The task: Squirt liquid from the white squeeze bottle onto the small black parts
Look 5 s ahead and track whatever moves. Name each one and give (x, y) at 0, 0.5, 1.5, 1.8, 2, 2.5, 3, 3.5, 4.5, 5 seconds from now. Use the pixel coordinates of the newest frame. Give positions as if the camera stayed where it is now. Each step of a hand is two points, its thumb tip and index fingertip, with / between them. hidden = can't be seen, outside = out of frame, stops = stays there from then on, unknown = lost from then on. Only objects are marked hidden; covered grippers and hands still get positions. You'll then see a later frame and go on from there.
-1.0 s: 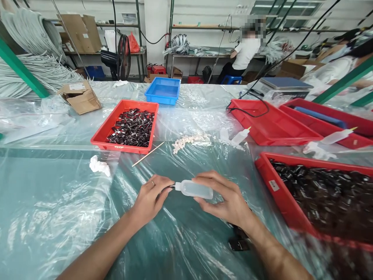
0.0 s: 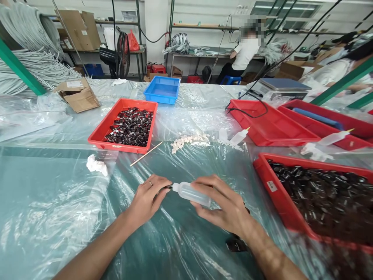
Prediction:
white squeeze bottle: (193, 194) (201, 184) (195, 190) (195, 190) (202, 180) (196, 185) (191, 188) (194, 192) (194, 196) (195, 198)
left hand: (167, 188)/(174, 186) (172, 193)/(170, 182) (168, 193)/(178, 179) (169, 192)/(178, 181) (170, 193)/(173, 188) unknown
right hand: (194, 198)/(185, 183) (198, 190)/(197, 178) (192, 196)/(190, 185) (192, 196)/(191, 183) (197, 186)/(198, 175) (192, 192)/(192, 181) (188, 194)/(187, 183) (192, 197)/(189, 186) (193, 200)/(190, 186) (193, 203)/(189, 187)

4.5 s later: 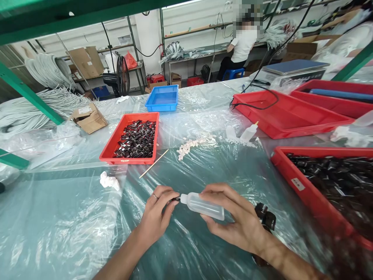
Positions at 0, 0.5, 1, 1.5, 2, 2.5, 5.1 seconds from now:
white squeeze bottle: (203, 205) (204, 209) (213, 199) (198, 186) (195, 191) stops
small black plastic part: (176, 198) (177, 200) (176, 199) (173, 194) (170, 188) (166, 187) (178, 216)
left hand: (173, 199)/(181, 197) (173, 200)/(182, 198) (174, 200)/(181, 198) (171, 195)/(178, 194) (169, 191)/(176, 187) (168, 187)/(172, 186) (186, 214)/(179, 213)
right hand: (204, 210)/(195, 196) (204, 213)/(194, 198) (209, 204)/(206, 191) (195, 195)/(194, 182) (188, 146)/(189, 147) (178, 146)/(182, 146) (201, 195)/(204, 192)

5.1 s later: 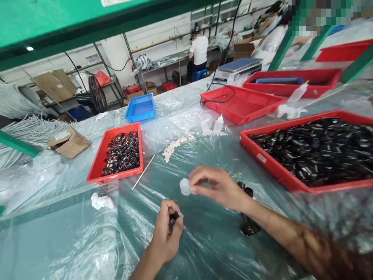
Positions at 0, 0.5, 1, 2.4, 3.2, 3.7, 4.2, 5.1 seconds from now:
small black plastic part: (174, 216) (176, 217) (178, 219) (181, 229) (140, 206) hidden hidden hidden
left hand: (180, 212)/(175, 213) (181, 218)/(178, 217) (187, 223)/(181, 221) (189, 230)/(186, 233) (152, 192)/(140, 200) (97, 136)/(101, 140) (238, 237)/(244, 234) (164, 195)/(167, 190)
right hand: (186, 190)/(190, 187) (181, 213)/(183, 218) (181, 218)/(187, 216) (186, 237)/(192, 222) (208, 143)/(211, 148) (209, 140)/(211, 147) (202, 141)/(203, 146) (184, 189)/(180, 184)

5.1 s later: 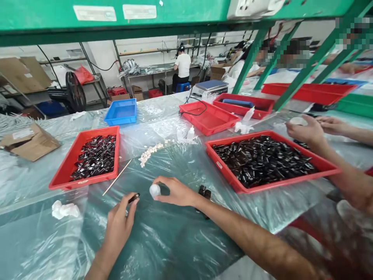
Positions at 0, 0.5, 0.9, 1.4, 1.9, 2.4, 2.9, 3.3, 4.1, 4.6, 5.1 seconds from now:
white squeeze bottle: (155, 191) (158, 198) (160, 202) (161, 203) (159, 204) (164, 196) (163, 197) (161, 206) (164, 211) stops
small black plastic part: (134, 198) (140, 204) (142, 206) (144, 206) (144, 206) (138, 210) (138, 203) (139, 208) stops
left hand: (135, 201)/(139, 195) (138, 206)/(143, 199) (140, 207)/(145, 202) (140, 208)/(147, 204) (141, 208)/(147, 204) (138, 212)/(145, 208) (141, 208)/(143, 196) (142, 209)/(142, 206) stops
right hand: (154, 194)/(151, 189) (157, 205)/(147, 196) (158, 209)/(146, 198) (159, 209)/(146, 199) (160, 210)/(142, 197) (159, 204)/(154, 192) (158, 205)/(152, 194) (157, 212)/(150, 202) (162, 214)/(152, 209) (161, 216)/(151, 207) (160, 214)/(147, 207)

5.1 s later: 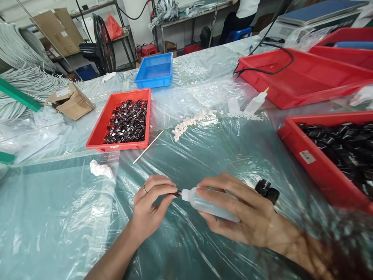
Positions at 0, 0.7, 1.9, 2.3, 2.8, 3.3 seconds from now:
white squeeze bottle: (211, 204) (214, 202) (187, 188) stops
small black plastic part: (175, 194) (175, 193) (162, 179) (163, 177) (167, 189) (159, 190)
left hand: (177, 193)/(179, 193) (179, 194)/(179, 193) (164, 178)/(167, 180) (167, 178)/(168, 178) (172, 192)/(171, 193) (166, 190)/(166, 190)
right hand: (202, 205)/(190, 196) (205, 204)/(195, 193) (181, 130)/(182, 130) (177, 126)/(179, 131) (160, 192)/(166, 196) (156, 192)/(159, 193)

